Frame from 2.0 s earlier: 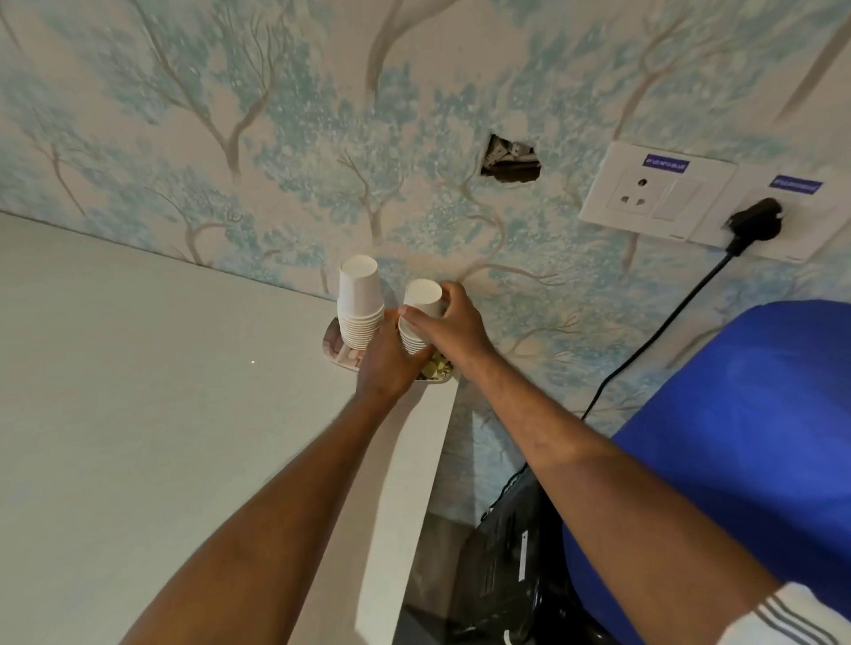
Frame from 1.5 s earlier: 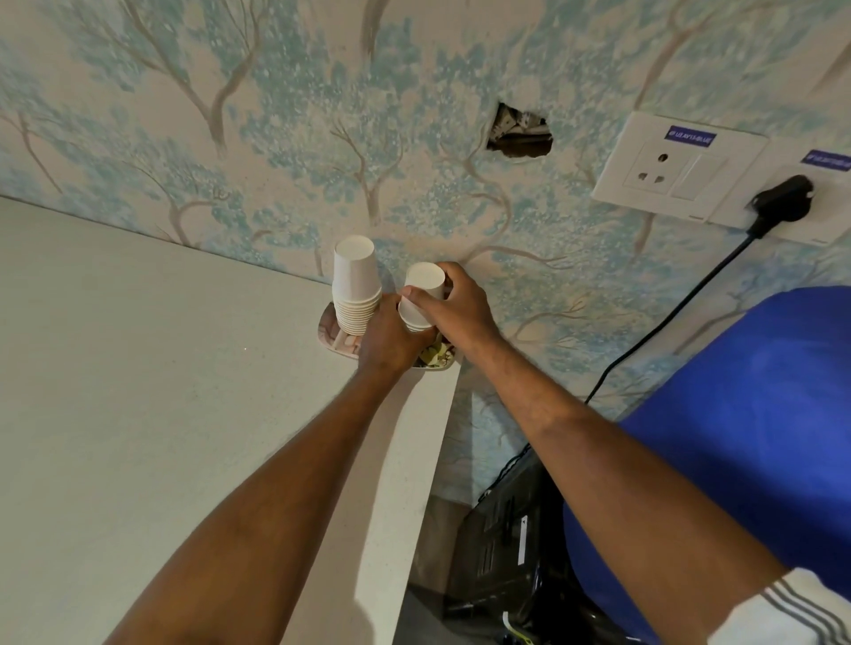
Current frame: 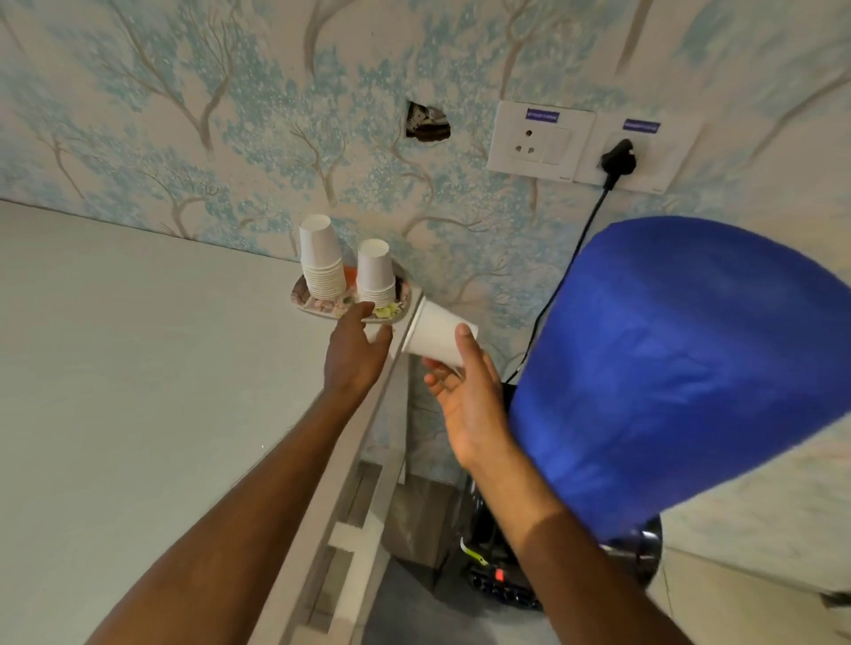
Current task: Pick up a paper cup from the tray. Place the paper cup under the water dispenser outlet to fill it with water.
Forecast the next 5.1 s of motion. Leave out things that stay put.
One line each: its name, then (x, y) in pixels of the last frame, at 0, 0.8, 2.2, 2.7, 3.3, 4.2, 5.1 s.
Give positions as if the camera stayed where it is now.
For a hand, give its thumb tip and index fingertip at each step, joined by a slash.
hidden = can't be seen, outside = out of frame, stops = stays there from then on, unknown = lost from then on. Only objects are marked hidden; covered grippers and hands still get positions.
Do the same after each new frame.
white paper cup: (440, 334) outside (525, 603) stops
left hand: (390, 329)/(372, 308) (512, 568)/(504, 537) (502, 558)/(498, 519) stops
right hand: (461, 341)/(453, 343) outside/(592, 625) (509, 611)/(537, 587) (509, 610)/(539, 584) (532, 626)/(544, 624) (543, 589)/(563, 602) (543, 589)/(564, 603)

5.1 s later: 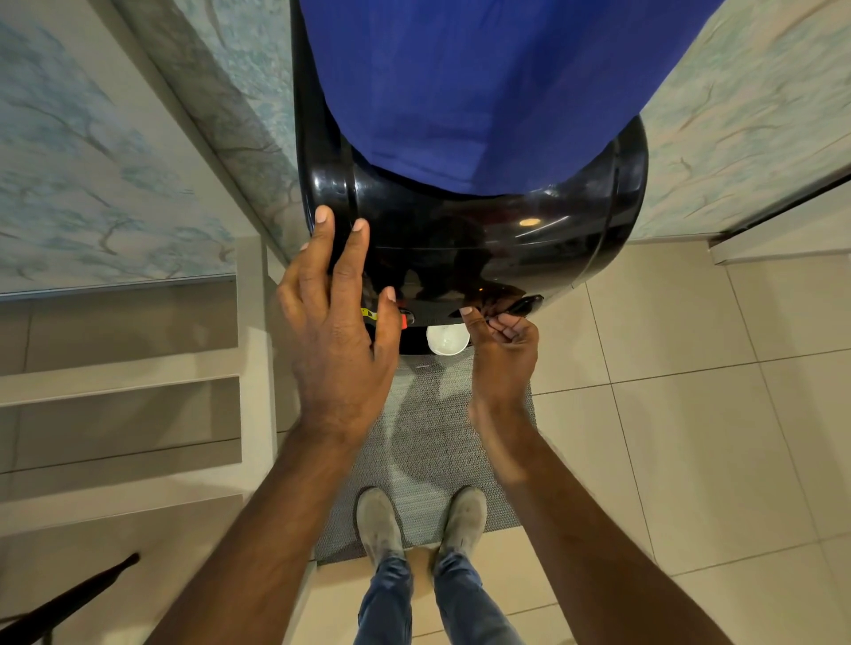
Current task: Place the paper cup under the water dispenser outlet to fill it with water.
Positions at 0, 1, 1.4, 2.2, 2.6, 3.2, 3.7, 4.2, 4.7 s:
left hand: (380, 287)/(349, 222) (379, 288)/(348, 224) (381, 286)/(347, 223) (386, 256)/(297, 199) stops
right hand: (466, 313)/(498, 317) (466, 312)/(499, 319) (465, 313)/(497, 320) (465, 314)/(497, 319) (465, 314)/(497, 318) (465, 313)/(497, 318) (465, 314)/(498, 319) (472, 327)/(497, 332) (430, 367)/(475, 337)

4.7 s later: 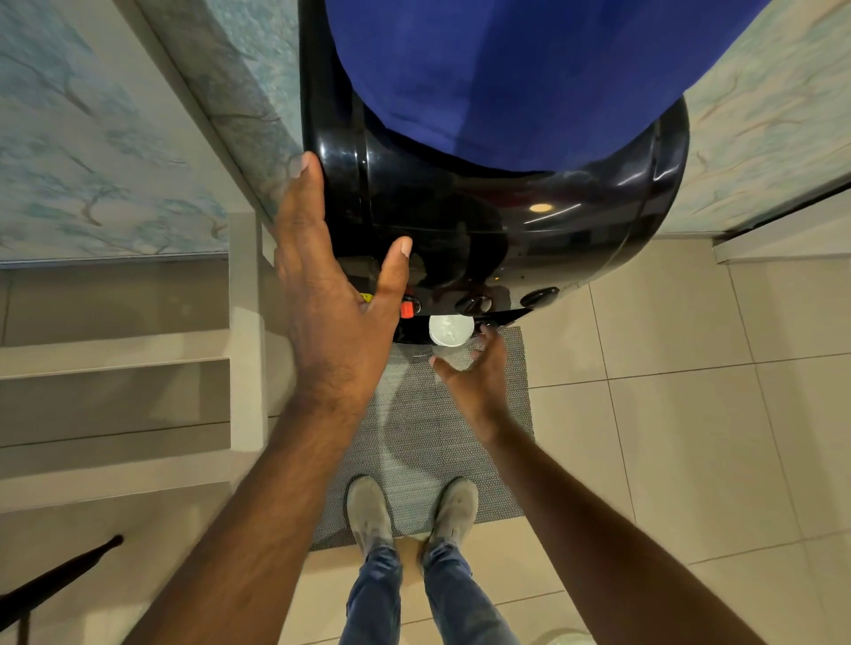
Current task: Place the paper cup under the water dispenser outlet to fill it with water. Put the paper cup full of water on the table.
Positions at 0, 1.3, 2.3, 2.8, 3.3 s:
white paper cup: (451, 330) (461, 346) (680, 431) hidden hidden
left hand: (399, 238)/(301, 171) (395, 244)/(301, 170) (453, 225)/(312, 68) unknown
right hand: (432, 357)/(480, 327) (435, 361)/(470, 331) (556, 448)/(633, 356) unknown

